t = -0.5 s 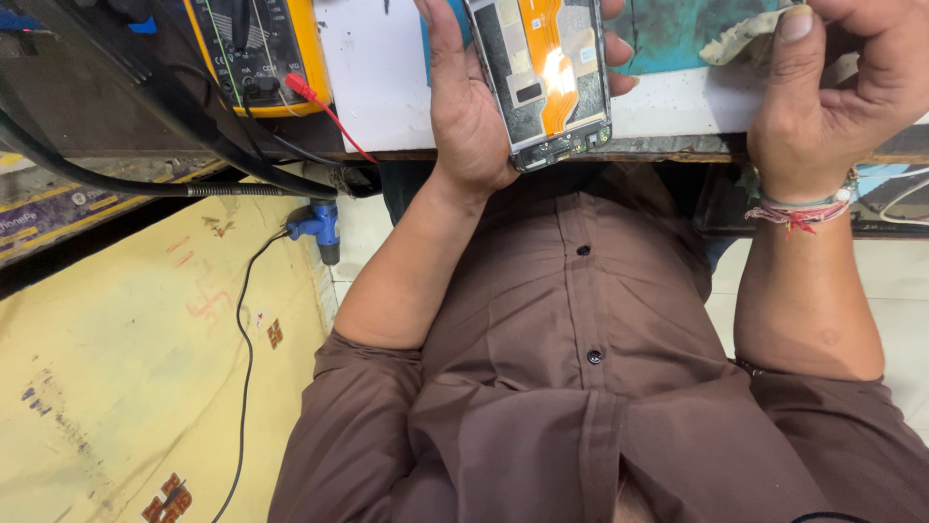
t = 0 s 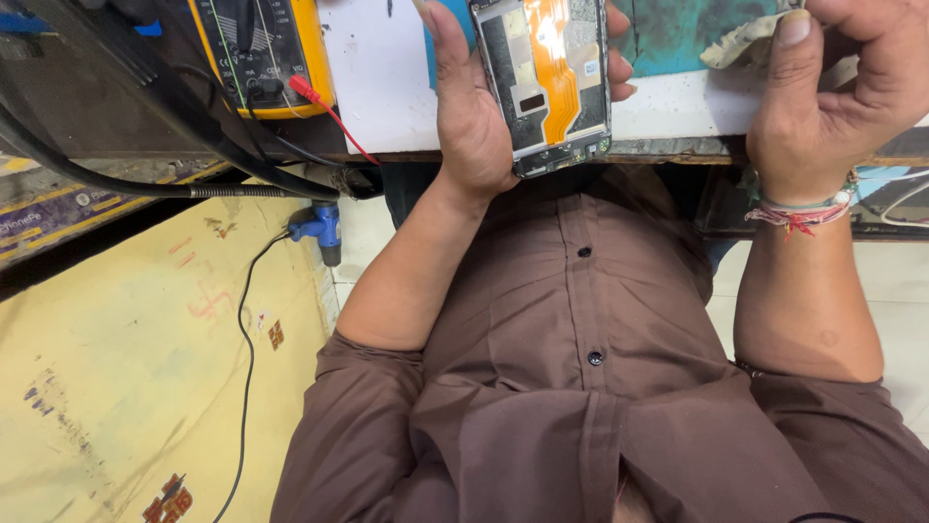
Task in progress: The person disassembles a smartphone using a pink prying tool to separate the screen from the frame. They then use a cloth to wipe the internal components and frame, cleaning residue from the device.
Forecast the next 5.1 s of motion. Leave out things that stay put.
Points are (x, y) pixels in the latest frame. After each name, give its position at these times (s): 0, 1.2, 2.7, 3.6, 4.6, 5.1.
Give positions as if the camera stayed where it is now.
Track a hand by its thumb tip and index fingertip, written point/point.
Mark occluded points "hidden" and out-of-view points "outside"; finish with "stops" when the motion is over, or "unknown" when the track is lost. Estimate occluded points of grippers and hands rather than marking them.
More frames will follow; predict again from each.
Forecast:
dirty beige cloth: (756, 41) (750, 39) (803, 21) (800, 39) stops
left hand: (415, 23)/(585, 13) (424, 34)/(590, 29) (428, 15)/outside (413, 14)/outside (419, 21)/outside (422, 25)/outside
right hand: (796, 3)/(805, 4) (793, 4)/outside outside (789, 11)/(822, 16) (786, 13)/(819, 11) (782, 20)/(814, 9)

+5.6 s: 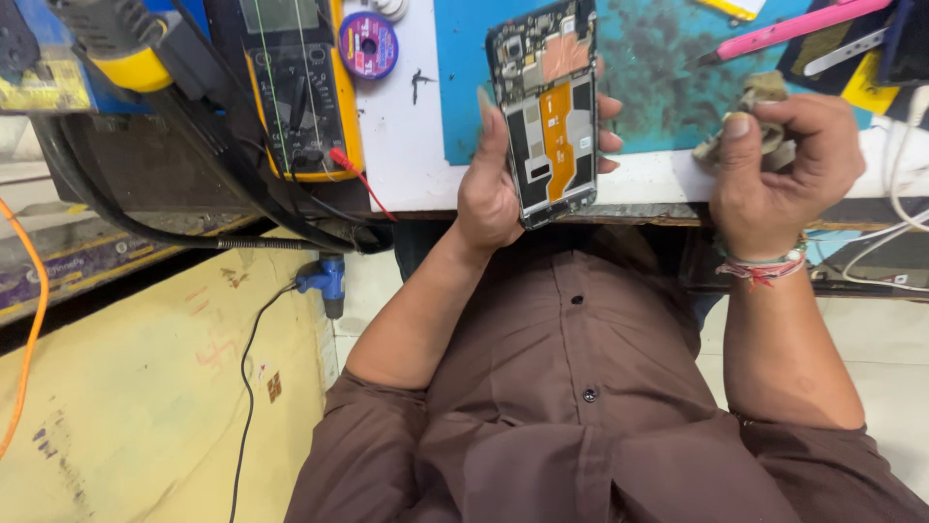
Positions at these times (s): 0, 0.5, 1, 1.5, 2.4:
opened smartphone with orange ribbon cable: (547, 116) (648, 96) (585, 86) (558, 108) (557, 121)
dirty beige cloth: (755, 126) (772, 115) (771, 130) (764, 124) (758, 124)
left hand: (488, 114)/(580, 81) (671, 108)/(632, 36) (579, 97)/(630, 37) (584, 138)/(597, 116) (577, 146)/(608, 131)

